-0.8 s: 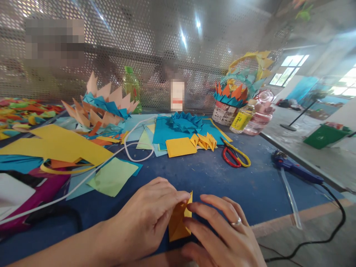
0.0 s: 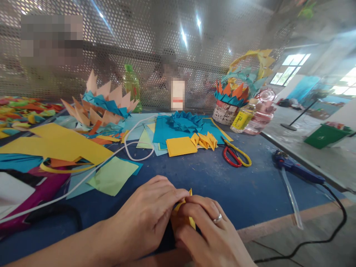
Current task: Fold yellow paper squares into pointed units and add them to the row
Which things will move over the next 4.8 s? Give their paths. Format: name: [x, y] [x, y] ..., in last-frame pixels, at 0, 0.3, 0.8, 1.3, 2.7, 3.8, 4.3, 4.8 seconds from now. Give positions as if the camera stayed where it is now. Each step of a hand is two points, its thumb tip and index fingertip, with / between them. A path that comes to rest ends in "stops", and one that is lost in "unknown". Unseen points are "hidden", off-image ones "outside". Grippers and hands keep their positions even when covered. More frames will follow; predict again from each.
yellow folded pointed paper unit: [182, 214] [195, 212] [199, 219] [201, 224] [200, 206] stops
left hand: [186, 202]/[204, 199] [182, 201]/[204, 198] [186, 211]/[207, 197] [210, 251]/[228, 220] [207, 225]/[219, 218] [229, 236]/[211, 222] [207, 210]/[213, 218] [203, 202]/[204, 215]
right hand: [191, 223]/[191, 232] [199, 243]/[207, 234] [220, 245]/[214, 256] [221, 248]/[219, 255] [233, 220]/[222, 219] [226, 217]/[220, 222] [226, 217]/[222, 221] [224, 214]/[223, 220]

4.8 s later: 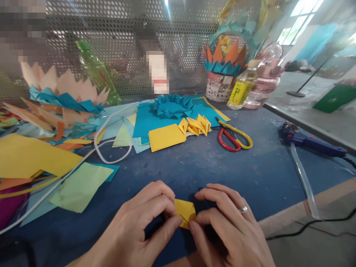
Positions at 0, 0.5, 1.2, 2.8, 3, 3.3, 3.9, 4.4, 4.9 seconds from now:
yellow folded pointed paper unit: [184, 212] [185, 212] [184, 214] hidden [179, 214] [176, 216] [172, 217] [172, 220] [174, 224]
left hand: [185, 210]/[186, 227] [188, 210]/[187, 228] [181, 208]/[186, 218] unknown
right hand: [214, 217]/[212, 226] [215, 219]/[216, 224] [219, 221]/[196, 211] unknown

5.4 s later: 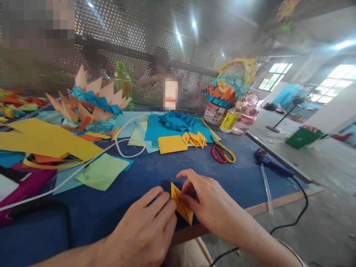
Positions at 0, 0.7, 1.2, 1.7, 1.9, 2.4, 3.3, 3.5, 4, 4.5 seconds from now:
yellow folded pointed paper unit: [181, 204] [181, 204] [185, 205] [193, 195] [193, 195] [193, 196] [193, 196] [192, 195] [192, 196] [194, 193]
left hand: [181, 217]/[186, 217] [182, 220]/[185, 219] [189, 224]/[195, 215] [187, 228]/[205, 212] [187, 223]/[206, 213] [187, 220]/[204, 213] [187, 223]/[205, 216] [188, 223]/[205, 216] [192, 230]/[201, 216] [193, 211]/[206, 211]
right hand: [199, 195]/[188, 180] [200, 197]/[188, 178] [203, 200]/[194, 199] [220, 204]/[203, 204] [218, 202]/[205, 203] [215, 200]/[207, 206] [208, 201]/[208, 206] stops

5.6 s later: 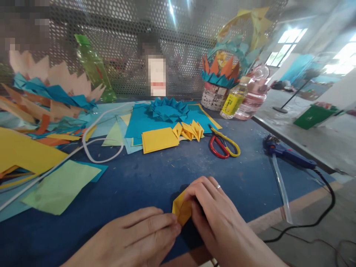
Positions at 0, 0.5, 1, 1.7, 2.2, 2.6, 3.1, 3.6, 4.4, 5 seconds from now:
yellow folded pointed paper unit: [181, 208] [181, 206] [179, 211] [175, 226] [172, 237] [172, 204] [189, 128] hidden hidden hidden
yellow paper square: hidden hidden hidden hidden hidden hidden hidden hidden [142, 140] [138, 151]
stack of yellow paper squares: [160, 140] [160, 140] [160, 140] [160, 140] [160, 140] [160, 140] [160, 140] [152, 143] [144, 148] [143, 161]
right hand: [211, 201]/[200, 209] [207, 225]/[192, 221] [213, 220]/[197, 212] [224, 220]/[207, 197] [220, 208]/[212, 192] [198, 187]/[202, 197] [205, 122]/[207, 118] [183, 134]/[184, 128] [161, 134]/[161, 127] [153, 137]/[154, 132]

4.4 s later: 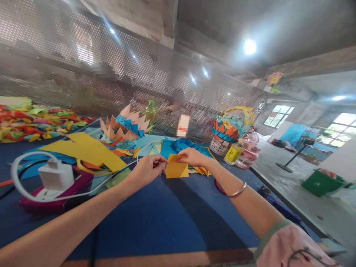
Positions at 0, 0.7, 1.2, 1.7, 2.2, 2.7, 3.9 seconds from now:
yellow paper square: [177, 163] [174, 170] [175, 165] [184, 198] [187, 213] [194, 218] [194, 221]
stack of yellow paper squares: [177, 169] [174, 178] stops
left hand: [182, 163]/[180, 163] [182, 163]/[180, 162] [178, 156]/[176, 151] unknown
right hand: [188, 162]/[188, 157] [185, 163]/[185, 159] [187, 157]/[187, 153] [201, 204]/[195, 186] [214, 220]/[210, 225] [216, 232]/[217, 233] [215, 222]/[215, 197]

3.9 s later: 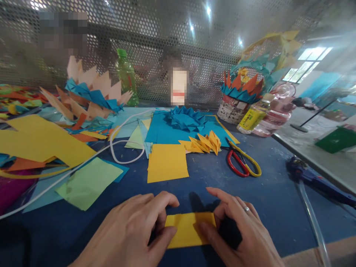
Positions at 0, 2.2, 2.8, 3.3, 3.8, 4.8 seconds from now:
yellow paper square: [190, 228] [188, 228] [187, 228] [188, 230] [191, 227] [182, 236]
left hand: [175, 221]/[188, 207] [163, 251]/[186, 263] [167, 260]/outside outside [173, 259]/[192, 258] [158, 228]/[186, 237]
right hand: [222, 221]/[221, 191] [240, 226]/[230, 193] [242, 226]/[230, 194] [206, 230]/[218, 187] [243, 234]/[238, 192] [212, 232]/[199, 211]

